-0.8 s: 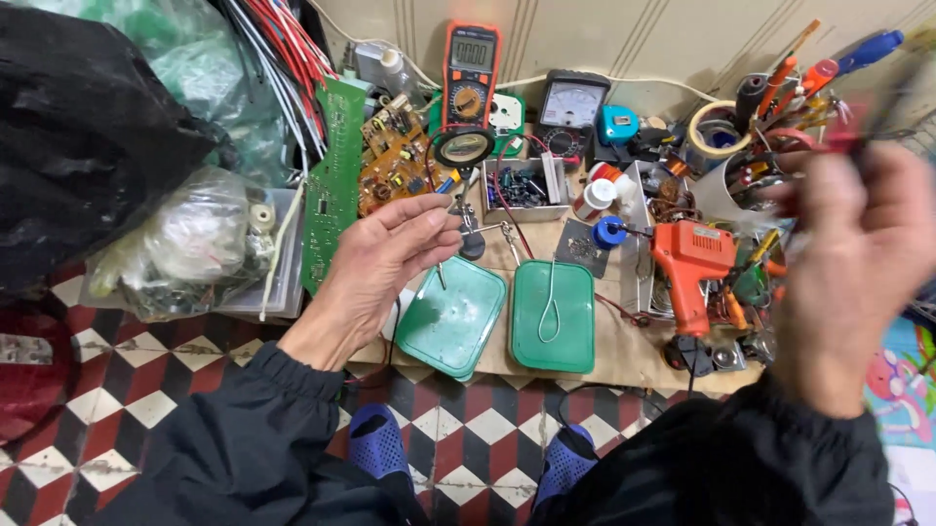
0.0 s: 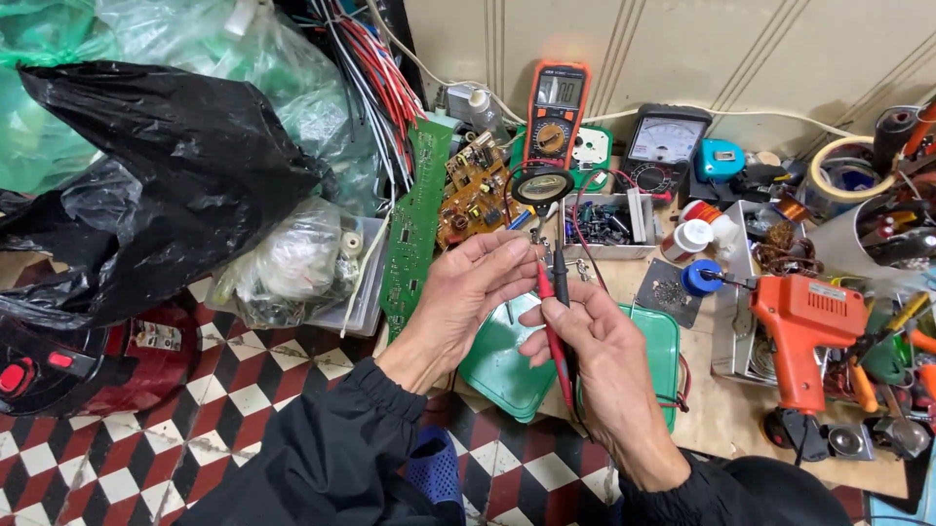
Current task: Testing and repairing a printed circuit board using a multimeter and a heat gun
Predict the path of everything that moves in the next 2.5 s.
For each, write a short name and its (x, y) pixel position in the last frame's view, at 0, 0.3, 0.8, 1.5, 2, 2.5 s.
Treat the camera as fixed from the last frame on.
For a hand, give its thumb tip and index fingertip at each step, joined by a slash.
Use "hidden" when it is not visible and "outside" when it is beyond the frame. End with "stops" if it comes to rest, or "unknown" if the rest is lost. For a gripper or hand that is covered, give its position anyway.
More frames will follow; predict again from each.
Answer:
red multimeter probe: (551, 319) (550, 320) (550, 320) (547, 319) (544, 320) (531, 319)
left hand: (515, 251)/(526, 242) (516, 253)/(525, 247) (517, 258)/(524, 247) (525, 265)/(531, 247) (529, 268)/(527, 237) (532, 272)/(530, 230)
right hand: (555, 307)/(543, 287) (555, 308)/(541, 291) (558, 305)/(543, 289) (555, 307)/(542, 294) (554, 307)/(542, 293) (589, 283)/(552, 286)

